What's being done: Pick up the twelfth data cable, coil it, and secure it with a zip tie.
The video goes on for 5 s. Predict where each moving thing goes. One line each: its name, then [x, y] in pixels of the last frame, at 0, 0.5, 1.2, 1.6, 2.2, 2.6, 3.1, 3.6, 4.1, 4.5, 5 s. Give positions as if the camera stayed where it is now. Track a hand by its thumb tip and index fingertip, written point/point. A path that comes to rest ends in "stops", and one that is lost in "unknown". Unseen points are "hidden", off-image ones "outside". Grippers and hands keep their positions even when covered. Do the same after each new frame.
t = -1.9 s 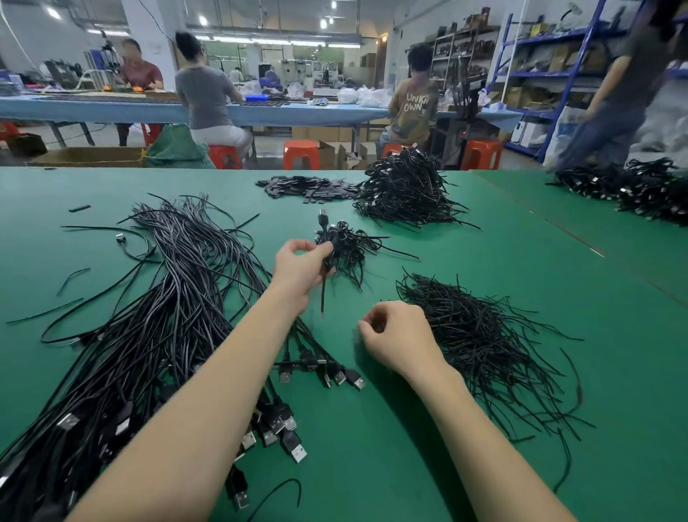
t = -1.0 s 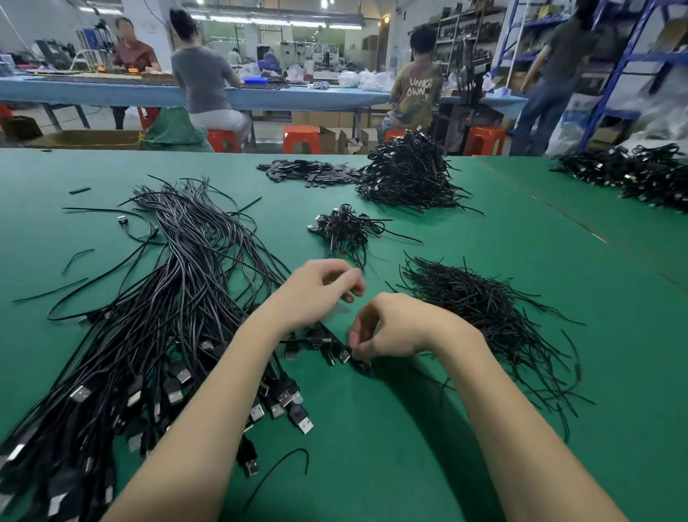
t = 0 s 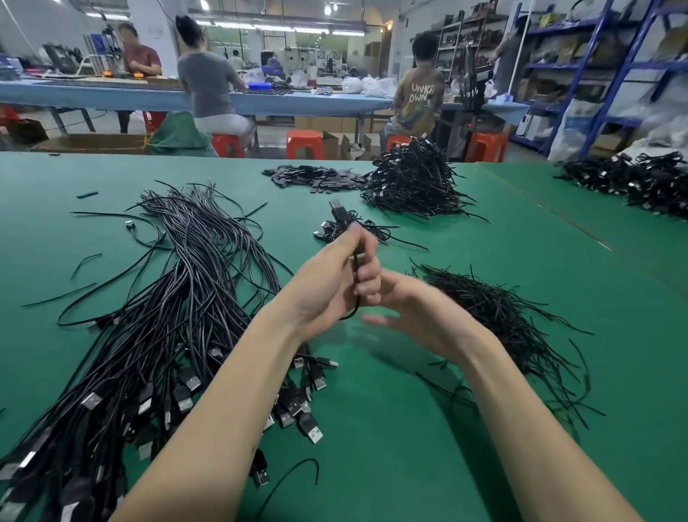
black USB data cable: [356, 269] [363, 300] [342, 280] [372, 301] [335, 273] [354, 279] [358, 276] [368, 260] [377, 263] [398, 275] [364, 273]
left hand: [363, 228]/[374, 261] [339, 214]/[324, 244] [330, 222]/[374, 220] [382, 274]/[404, 308] [351, 227]/[393, 246] [350, 248]/[383, 261] [344, 233]/[336, 255] [361, 257]/[369, 266] [366, 278]/[366, 277] [385, 268]/[386, 273] [355, 272]/[353, 272]
right hand: [377, 304]/[349, 281] [379, 316]/[367, 309] [359, 326]/[363, 337] [405, 263]/[398, 253] [390, 323]/[387, 312] [387, 271]/[382, 267] [374, 266]/[366, 263] [380, 264]/[368, 268] [367, 254]/[364, 267] [392, 252]/[400, 275] [416, 299]/[414, 302]

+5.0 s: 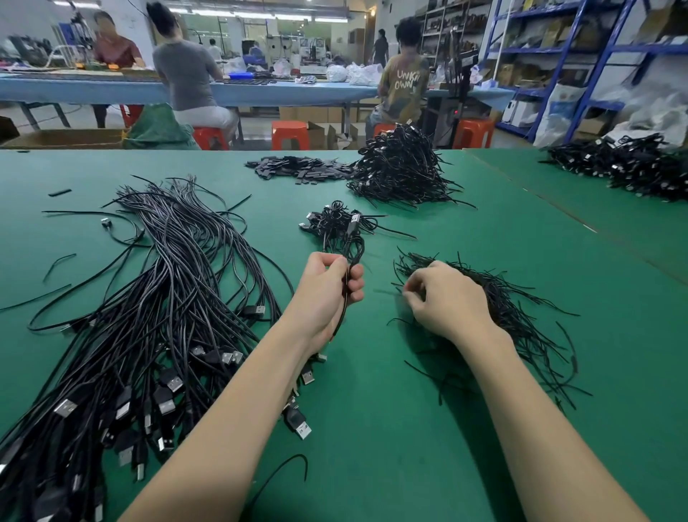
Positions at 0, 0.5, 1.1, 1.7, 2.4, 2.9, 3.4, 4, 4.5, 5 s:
black USB data cable: [350, 264] [362, 260] [354, 268] [374, 286] [363, 267] [363, 273] [375, 249] [360, 250] [349, 254] [350, 257]
thin black tie: [405, 288] [361, 266] [369, 268] [369, 276] [372, 260] [372, 260] [381, 254] [367, 251] [360, 254] [359, 259]
left hand: [341, 263]/[339, 263] [353, 261]/[353, 266] [351, 250]/[348, 263] [370, 282]/[363, 286] [369, 265]/[370, 258] [383, 278]/[373, 268] [373, 258]/[362, 241] [367, 254]/[355, 239] [356, 255]/[349, 247] [355, 260]/[347, 251]
right hand: [404, 288]/[403, 291] [367, 265]/[362, 268] [370, 275]/[378, 267] [369, 269]/[390, 254] [368, 257]/[378, 263] [375, 259]/[378, 265] [378, 250]/[376, 262] [368, 255]/[374, 257] [363, 263]/[365, 252] [372, 270]/[367, 250]

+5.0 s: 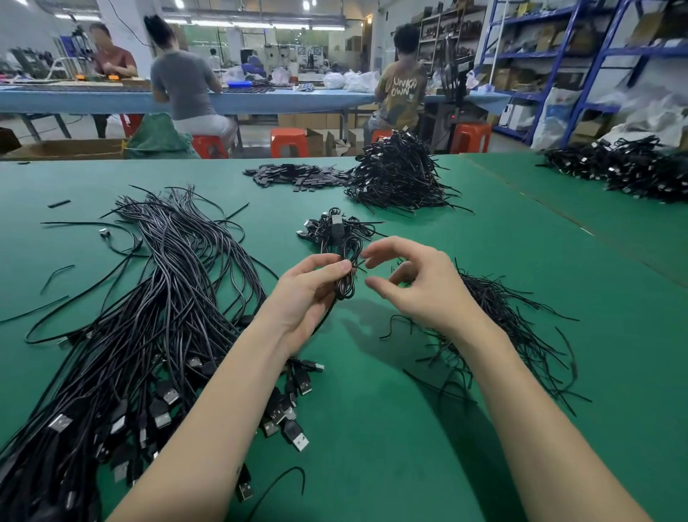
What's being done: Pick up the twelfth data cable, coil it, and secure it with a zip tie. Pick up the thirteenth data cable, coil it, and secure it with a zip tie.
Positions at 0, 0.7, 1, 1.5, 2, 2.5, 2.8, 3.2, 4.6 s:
black USB data cable: [346, 266] [345, 269] [347, 273] [348, 268] [327, 218] [337, 223] [337, 224] [337, 224] hidden
left hand: [351, 268]/[343, 259] [348, 273]/[342, 265] [353, 276]/[346, 266] [349, 271]/[341, 261] [335, 224]/[324, 209] [340, 229]/[331, 211] [333, 272]/[337, 277] [327, 276]/[337, 288] [363, 233]/[360, 261]
right hand: [369, 279]/[363, 258] [360, 278]/[361, 266] [362, 277]/[367, 283] [355, 279]/[355, 284] [355, 302]/[361, 321] [356, 302]/[364, 321] [348, 299]/[359, 314] [327, 308]/[325, 312] [374, 324]/[346, 301]

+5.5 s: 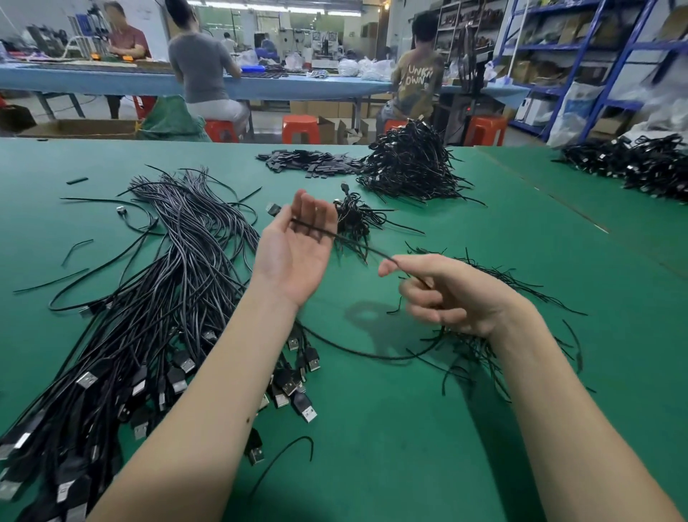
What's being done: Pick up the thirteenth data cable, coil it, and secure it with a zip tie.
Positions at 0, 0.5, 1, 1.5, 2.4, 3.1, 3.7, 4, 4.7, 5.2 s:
black USB data cable: [371, 250] [368, 271] [337, 261] [356, 268] [332, 250] [330, 250] [342, 251] [368, 250] [372, 247] [380, 255]
left hand: [297, 202]/[311, 194] [372, 244]/[398, 271] [318, 198]/[361, 205] [346, 228]/[377, 241] [322, 219]/[361, 223] [306, 208]/[320, 230] [343, 219]/[350, 240] [372, 235]/[383, 254] [364, 250]/[369, 253] [374, 257]/[377, 272]
right hand: [393, 269]/[383, 278] [403, 222]/[404, 225] [373, 297]/[374, 282] [362, 265]/[356, 257] [353, 300]/[347, 302] [365, 280]/[363, 279] [362, 285]/[364, 281] [382, 263]/[375, 238] [375, 241]/[364, 243] [380, 240]/[377, 245]

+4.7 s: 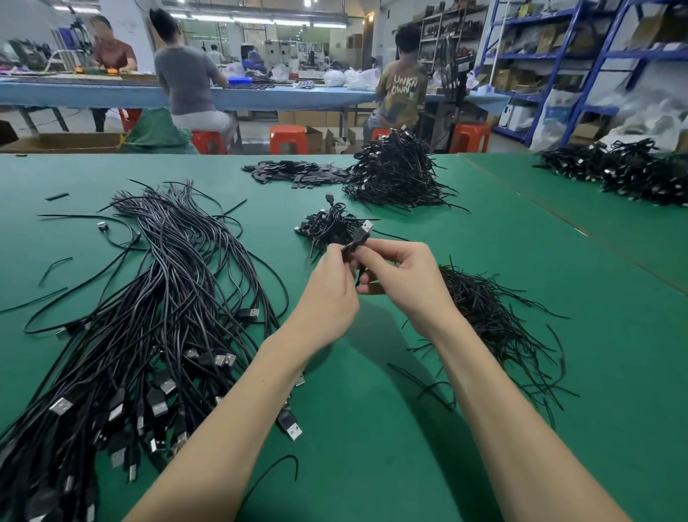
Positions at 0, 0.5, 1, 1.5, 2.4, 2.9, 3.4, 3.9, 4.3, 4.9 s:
black USB data cable: [356, 258] [364, 266] [363, 273] [350, 269] [356, 261] [347, 260] [347, 258] [367, 279] [390, 303] [361, 273]
thin black tie: hidden hidden hidden [397, 281] [356, 265] [349, 266] [351, 271] [376, 277] [384, 289] [371, 261]
left hand: [347, 262]/[352, 264] [358, 268]/[362, 283] [355, 274]/[358, 275] [342, 265]/[342, 267] [347, 253]/[345, 261] [336, 247]/[336, 258] [338, 244]/[336, 255] [371, 272]/[354, 278] [384, 308]/[377, 311] [370, 271]/[366, 267]
right hand: [358, 252]/[347, 255] [362, 252]/[360, 256] [380, 256]/[374, 259] [397, 282]/[396, 281] [360, 263]/[359, 265] [352, 267]/[352, 267] [355, 271]/[351, 277] [378, 286]/[373, 267] [390, 290]/[377, 268] [376, 267]/[377, 259]

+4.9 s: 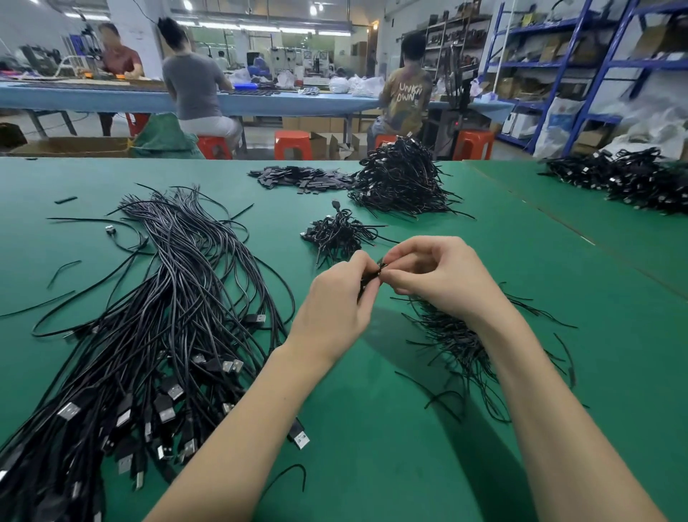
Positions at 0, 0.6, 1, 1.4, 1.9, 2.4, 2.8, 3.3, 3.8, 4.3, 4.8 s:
black USB data cable: [369, 280] [368, 282] [372, 274] [361, 271] [356, 273] [348, 271] [346, 266] [346, 267] [356, 273] [364, 273] [353, 268]
thin black tie: [380, 268] [374, 271] [379, 274] [373, 265] [366, 265] [359, 265] [356, 258] [359, 263] [363, 269] [371, 272] [358, 263]
left hand: [378, 279]/[374, 274] [373, 273]/[371, 270] [377, 278]/[361, 258] [370, 266]/[361, 257] [358, 265]/[351, 255] [354, 265]/[344, 257] [351, 258]/[344, 250] [351, 262]/[343, 255] [359, 271]/[353, 259] [368, 273]/[359, 260] [353, 266]/[349, 261]
right hand: [384, 275]/[385, 266] [378, 271]/[381, 269] [381, 279]/[385, 268] [376, 275]/[379, 262] [367, 267]/[364, 267] [368, 266]/[369, 268] [363, 264]/[360, 264] [368, 263]/[367, 275] [362, 268]/[362, 273] [372, 271]/[371, 279] [372, 286]/[360, 307]

